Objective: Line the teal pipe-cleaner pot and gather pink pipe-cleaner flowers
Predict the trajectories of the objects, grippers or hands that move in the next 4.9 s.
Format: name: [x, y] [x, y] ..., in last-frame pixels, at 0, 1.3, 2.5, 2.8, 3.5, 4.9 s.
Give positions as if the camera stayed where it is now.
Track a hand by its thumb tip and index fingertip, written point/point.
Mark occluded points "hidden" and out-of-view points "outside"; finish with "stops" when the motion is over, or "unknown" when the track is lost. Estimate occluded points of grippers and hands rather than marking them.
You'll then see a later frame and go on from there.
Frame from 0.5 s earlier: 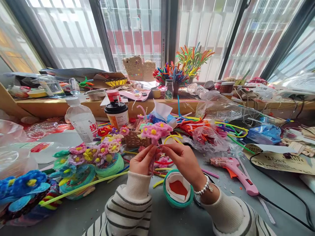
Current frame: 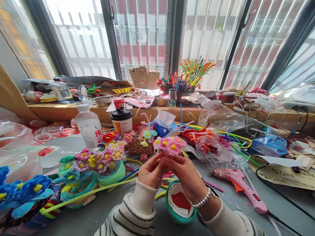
left hand: [166, 160]/[162, 151] [169, 163]/[158, 160] [165, 161]/[156, 154] [164, 159]/[153, 155] [163, 159]/[156, 160] [169, 161]/[170, 166]
right hand: [165, 160]/[161, 158] [162, 160]/[164, 156] [168, 156]/[167, 154] [167, 156]/[166, 159] [168, 159]/[170, 161] [170, 159]/[168, 155]

